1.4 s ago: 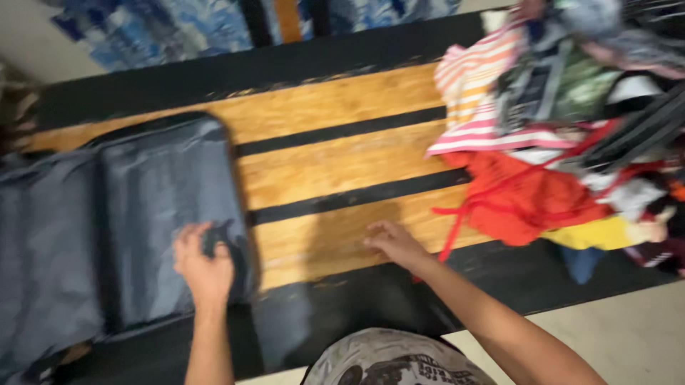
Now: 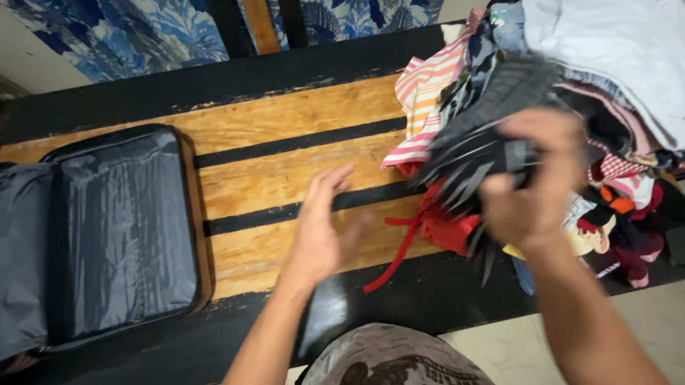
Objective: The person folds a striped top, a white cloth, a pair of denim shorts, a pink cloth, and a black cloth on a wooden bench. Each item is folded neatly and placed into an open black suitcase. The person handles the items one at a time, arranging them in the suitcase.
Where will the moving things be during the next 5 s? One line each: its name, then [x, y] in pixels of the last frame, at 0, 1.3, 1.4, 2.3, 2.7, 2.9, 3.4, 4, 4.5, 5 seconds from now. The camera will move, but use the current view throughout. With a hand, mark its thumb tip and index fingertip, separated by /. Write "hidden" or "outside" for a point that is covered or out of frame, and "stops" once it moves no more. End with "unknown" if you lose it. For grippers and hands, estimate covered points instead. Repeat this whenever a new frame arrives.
black top with white stripes: [492, 144] [333, 212] [330, 214] [346, 223] [343, 224] [344, 223] [345, 223] [352, 226] [349, 226] [345, 233]
left hand: [365, 217]/[349, 171] [288, 271]/[282, 255] [281, 278]/[273, 262] [275, 267]/[279, 255] [330, 273]/[341, 253] [316, 261]/[328, 251] [239, 276]/[246, 264] [301, 224]/[286, 215] [282, 205]/[279, 194] [290, 200]/[296, 184]
right hand: [498, 167]/[517, 137] [343, 200]/[336, 182] [355, 236]/[348, 221] [412, 249]/[408, 226] [438, 269]/[446, 260] [423, 259]/[424, 253] [387, 242]/[393, 231] [390, 201]/[398, 200] [400, 195]/[404, 187] [379, 183]/[379, 174]

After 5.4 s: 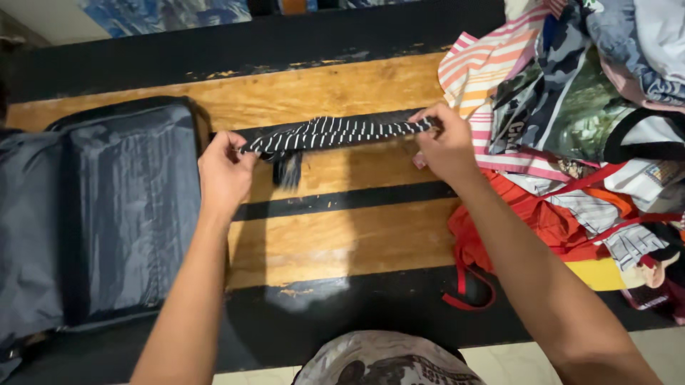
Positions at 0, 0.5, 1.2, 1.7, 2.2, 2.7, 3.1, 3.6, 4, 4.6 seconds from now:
black top with white stripes: [334, 134] [358, 232] [365, 232] [360, 225] [357, 226] [360, 243] [367, 245] [369, 244] [367, 241] [369, 237]
left hand: [253, 155]/[246, 151] [310, 313]/[308, 306] [328, 244]/[326, 222] [313, 242]/[313, 213] [320, 267]/[302, 241] [316, 296]/[318, 277] [316, 254]/[316, 249] [326, 199]/[320, 183] [313, 188]/[315, 180] [311, 227]/[314, 220]
right hand: [421, 137]/[416, 125] [429, 286]/[424, 280] [413, 272]/[408, 246] [412, 269]/[419, 245] [403, 283]/[413, 266] [417, 306]/[420, 290] [426, 256]/[429, 256] [411, 192]/[421, 190] [425, 185]/[430, 183] [424, 229]/[434, 216]

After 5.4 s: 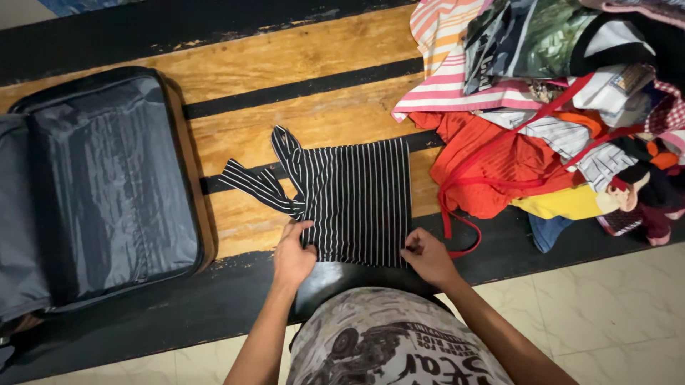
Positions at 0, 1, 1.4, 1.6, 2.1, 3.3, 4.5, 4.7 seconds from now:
black top with white stripes: [355, 203] [362, 204] [359, 198] [355, 197] [353, 199] [352, 204] [362, 191] [366, 191]
left hand: [306, 247]/[308, 224] [323, 198]/[321, 189] [310, 191]/[315, 171] [306, 192]/[307, 163] [311, 184]/[313, 163] [270, 193]/[280, 152] [373, 222]/[378, 189] [371, 208]/[371, 181]
right hand: [402, 251]/[410, 246] [404, 232]/[405, 220] [403, 230]/[399, 212] [401, 229]/[398, 204] [397, 197]/[400, 180] [353, 238]/[339, 184] [361, 227]/[365, 203] [417, 225]/[417, 197]

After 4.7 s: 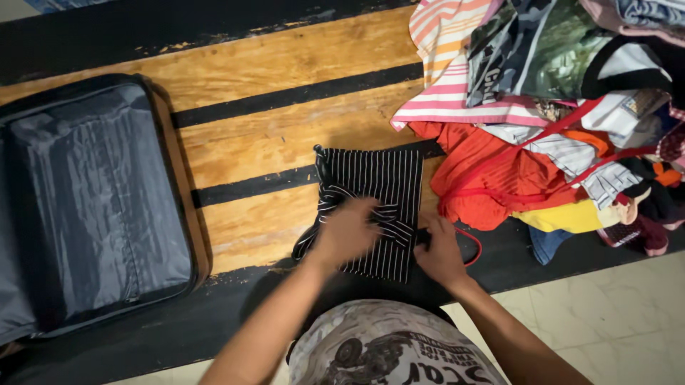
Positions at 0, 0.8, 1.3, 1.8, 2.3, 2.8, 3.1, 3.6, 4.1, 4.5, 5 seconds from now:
black top with white stripes: [369, 212] [367, 216] [369, 217] [371, 222] [372, 220] [375, 216] [373, 219] [371, 220] [369, 232] [372, 225] [368, 222]
left hand: [373, 227]/[373, 200] [345, 186]/[337, 158] [303, 222]/[296, 208] [326, 281]/[336, 257] [320, 256]/[324, 222] [352, 237]/[350, 200] [331, 248]/[328, 208] [321, 275]/[328, 260] [319, 238]/[317, 239] [329, 195]/[327, 195] [322, 225]/[326, 207]
right hand: [420, 242]/[420, 214] [367, 229]/[364, 216] [373, 243]/[373, 213] [368, 234]/[367, 224] [399, 257]/[401, 235] [396, 227]/[397, 215] [399, 252]/[400, 236] [412, 288]/[409, 282] [431, 255]/[420, 249] [411, 206]/[412, 210] [409, 194]/[417, 185]

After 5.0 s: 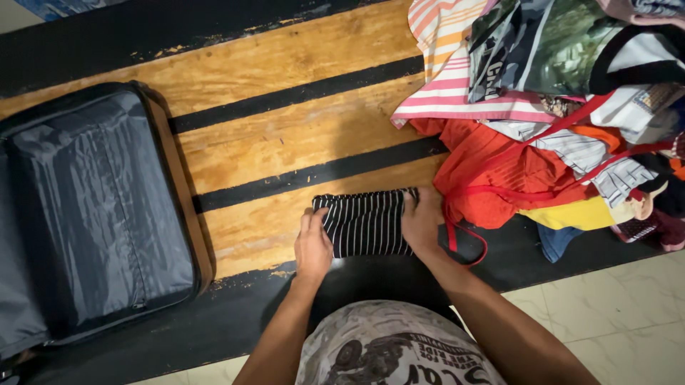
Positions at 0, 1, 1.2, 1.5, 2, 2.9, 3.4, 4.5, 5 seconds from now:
black top with white stripes: [367, 224] [364, 223] [363, 226] [363, 229] [365, 228] [347, 233] [346, 243] [174, 271] [196, 285]
left hand: [320, 227]/[324, 209] [350, 224]/[342, 197] [351, 225]/[340, 192] [349, 226]/[326, 190] [341, 224]/[323, 220] [354, 237]/[354, 205] [353, 243]/[339, 231] [171, 255]/[164, 229] [202, 280]/[194, 250]
right hand: [409, 194]/[418, 184] [376, 237]/[386, 203] [375, 240]/[384, 203] [375, 239]/[376, 211] [362, 248]/[363, 213] [372, 232]/[373, 228] [372, 246]/[366, 237] [205, 238]/[203, 229] [244, 266]/[225, 249]

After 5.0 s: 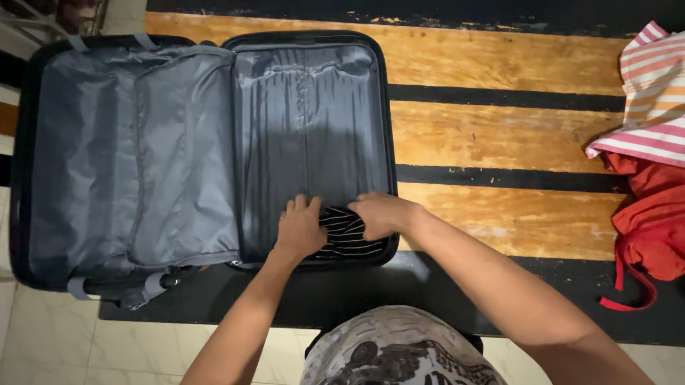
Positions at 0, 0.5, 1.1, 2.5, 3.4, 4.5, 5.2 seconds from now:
black top with white stripes: [345, 232] [353, 226] [324, 222] stops
white cloth shorts: outside outside outside outside [445, 174] [438, 228] [454, 228]
left hand: [322, 231]/[321, 202] [342, 242]/[338, 201] [431, 217]/[433, 190] outside [388, 160]/[375, 125] [384, 235]/[367, 220] [397, 234]/[394, 218]
right hand: [370, 231]/[351, 209] [374, 231]/[347, 201] [488, 227]/[499, 189] outside [556, 116]/[580, 84] [475, 230]/[480, 224] [493, 229]/[491, 223]

